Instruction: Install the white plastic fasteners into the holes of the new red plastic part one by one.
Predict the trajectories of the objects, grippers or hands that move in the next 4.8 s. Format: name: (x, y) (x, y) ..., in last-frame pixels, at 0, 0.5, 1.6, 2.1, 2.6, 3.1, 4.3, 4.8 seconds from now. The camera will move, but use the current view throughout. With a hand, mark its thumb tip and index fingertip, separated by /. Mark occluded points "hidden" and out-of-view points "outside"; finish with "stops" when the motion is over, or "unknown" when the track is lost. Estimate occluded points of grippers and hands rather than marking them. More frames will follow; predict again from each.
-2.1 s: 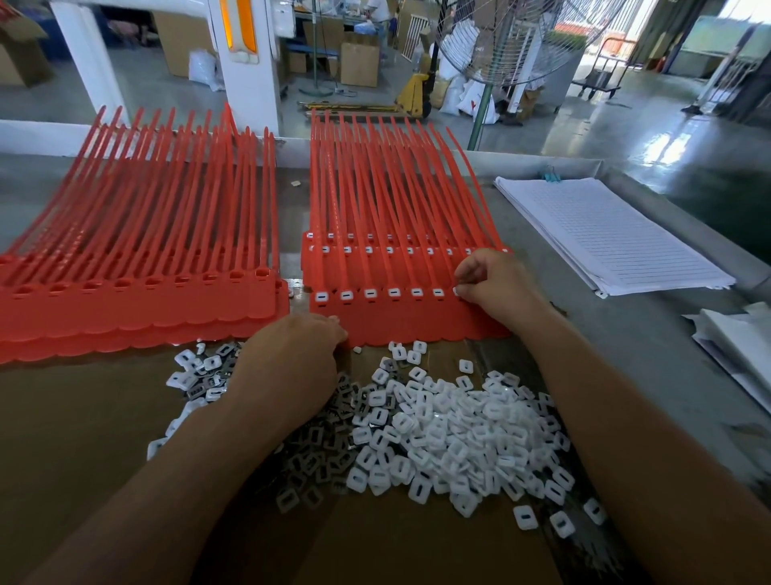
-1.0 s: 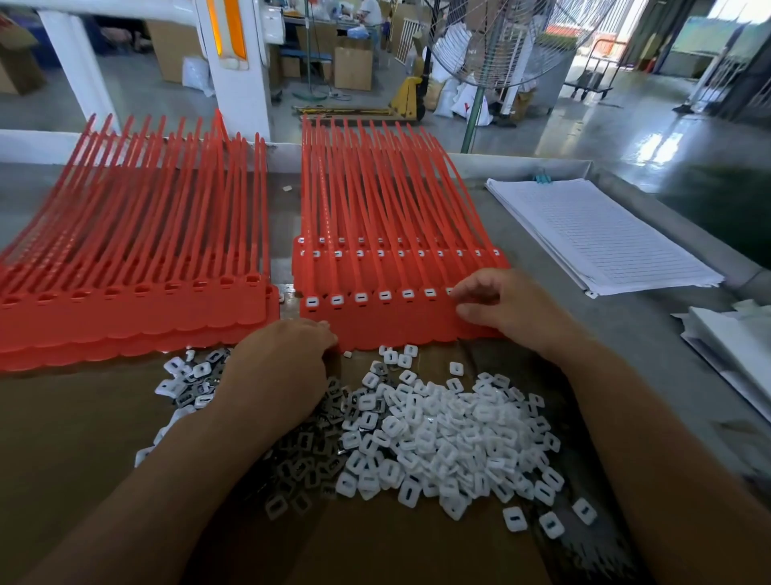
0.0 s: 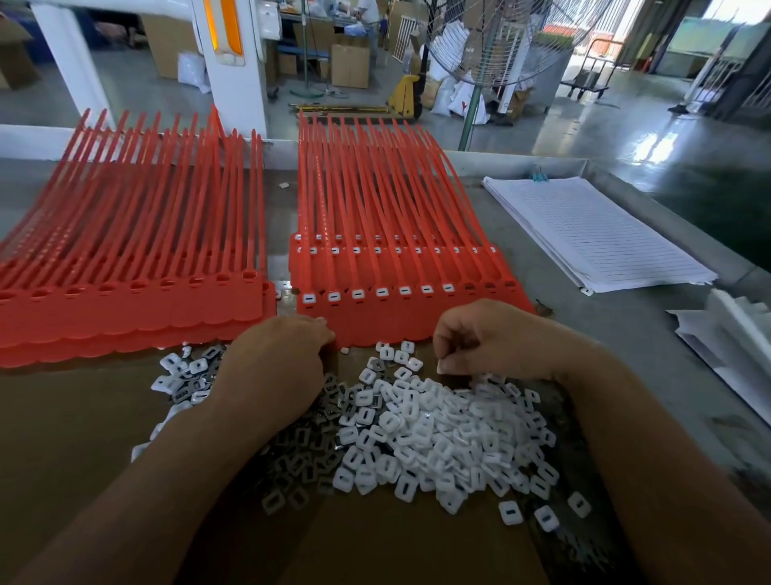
white plastic fastener: (441, 365) (474, 319) (467, 289) (466, 290) (465, 289) (465, 290) hidden (469, 285)
right hand: (432, 368)/(433, 362) (455, 301)/(462, 313) (464, 286)/(460, 282) (462, 289)/(460, 285) (461, 290)/(458, 285) (458, 292)/(461, 280) (442, 329)/(438, 323) (418, 368)/(418, 366)

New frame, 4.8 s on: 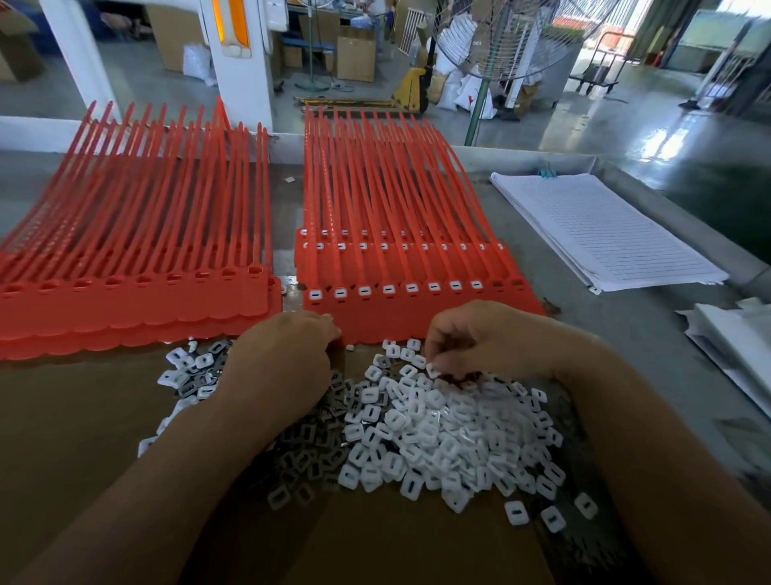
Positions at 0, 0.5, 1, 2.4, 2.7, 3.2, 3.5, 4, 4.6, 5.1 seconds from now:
white plastic fastener: (431, 369) (484, 296) (500, 283) stops
white plastic fastener: (408, 370) (408, 370) (408, 370) (408, 370) (408, 370) (408, 370) (406, 372) (424, 351) (515, 273) (525, 279)
right hand: (424, 367)/(424, 366) (474, 301)/(474, 287) (499, 277)/(494, 271) (494, 285)/(493, 270) (501, 272)/(492, 261) (417, 361)/(401, 352) (405, 376)/(387, 367) (421, 354)/(418, 347) (509, 268)/(507, 267) (522, 278)/(520, 273)

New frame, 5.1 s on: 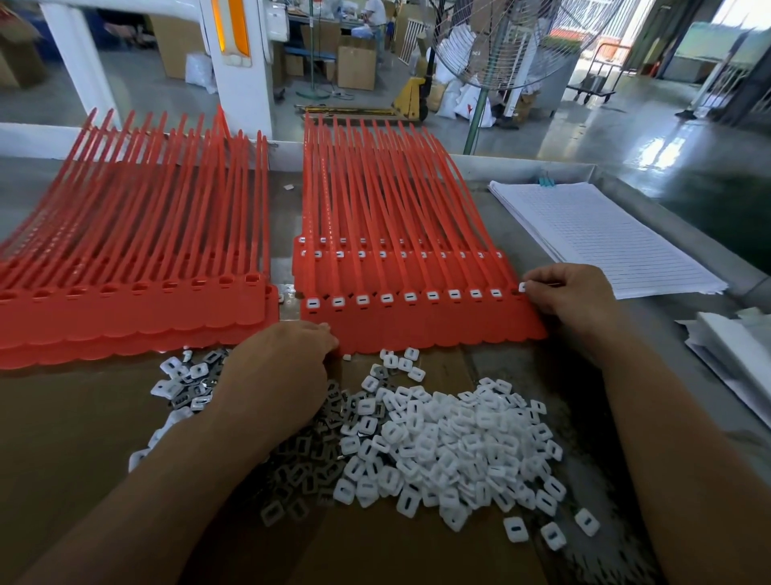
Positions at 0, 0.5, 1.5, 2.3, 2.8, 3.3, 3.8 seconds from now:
white plastic fastener: (523, 287) (513, 295) (510, 293) (512, 294) (514, 295) (491, 255) (491, 255)
left hand: (314, 339)/(349, 312) (313, 340)/(349, 315) (320, 336)/(350, 315) (316, 336)/(349, 312) (320, 335)/(350, 313) (323, 323)/(314, 281) (316, 309)/(335, 284)
right hand: (519, 286)/(518, 281) (507, 293)/(506, 287) (507, 295)/(507, 282) (509, 295)/(520, 285) (514, 295)/(526, 288) (518, 326)/(521, 308) (527, 318)/(529, 303)

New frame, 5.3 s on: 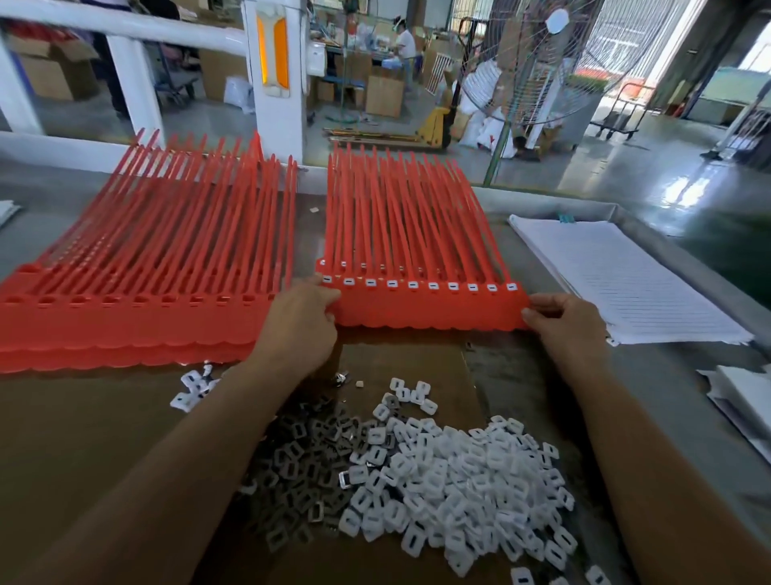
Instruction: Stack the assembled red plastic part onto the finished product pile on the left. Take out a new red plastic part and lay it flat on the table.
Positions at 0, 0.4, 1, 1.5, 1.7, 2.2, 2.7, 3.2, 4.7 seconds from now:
red plastic seal strip: (145, 310) (145, 310) (120, 321) (126, 286) (146, 259) (199, 220) (327, 288) (369, 280) (430, 338)
left hand: (322, 302)/(335, 282) (267, 295)/(269, 283) (272, 323)/(287, 324) (227, 272)/(225, 274) (229, 269)/(218, 260) (270, 270)/(259, 253) (380, 332)/(387, 303) (270, 286)/(263, 285) (338, 340)/(330, 293)
right hand: (524, 309)/(527, 293) (531, 314)/(529, 302) (537, 318)/(534, 309) (537, 314)/(534, 305) (538, 310)/(535, 300) (522, 302)/(517, 288) (401, 317)/(397, 340) (479, 295)/(474, 282) (439, 344)/(443, 345)

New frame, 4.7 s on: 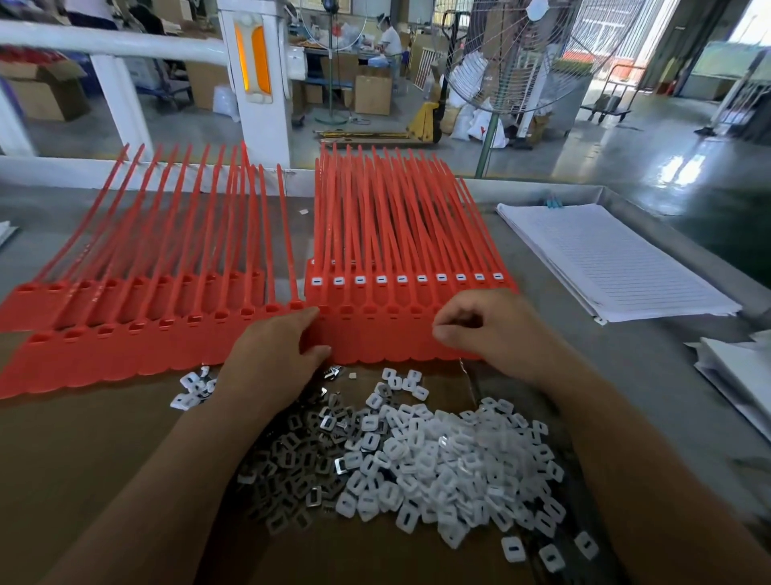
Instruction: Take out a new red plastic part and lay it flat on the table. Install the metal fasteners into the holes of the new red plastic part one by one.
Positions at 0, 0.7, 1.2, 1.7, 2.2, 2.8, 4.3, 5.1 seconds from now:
metal fastener: hidden hidden (390, 367) (386, 334) (331, 322) stops
metal fastener: hidden hidden hidden hidden hidden hidden (333, 408) (374, 323)
left hand: (330, 335)/(320, 290) (333, 333)/(319, 301) (336, 336)/(334, 310) (348, 344)/(349, 322) (348, 348)/(349, 324) (347, 346)/(350, 325) (341, 349)/(341, 310) (344, 347)/(344, 307)
right hand: (426, 332)/(428, 333) (373, 386)/(368, 383) (389, 366)/(378, 360) (383, 334)/(376, 330) (338, 318)/(322, 318) (334, 317)/(327, 312) (329, 405)/(320, 396) (374, 322)/(368, 319)

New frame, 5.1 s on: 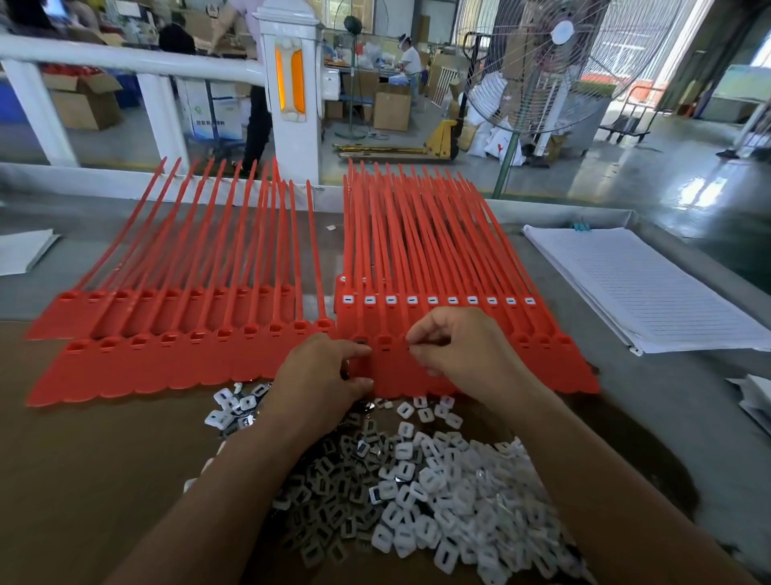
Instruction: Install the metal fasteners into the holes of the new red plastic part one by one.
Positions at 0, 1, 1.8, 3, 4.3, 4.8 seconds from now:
metal fastener: (408, 345) (384, 339) stops
metal fastener: hidden hidden (366, 428) (409, 334) stops
right hand: (408, 344)/(403, 341) (384, 338)/(373, 337) (366, 427)/(352, 414) (407, 332)/(402, 324) (411, 340)/(396, 321) (411, 340)/(397, 321)

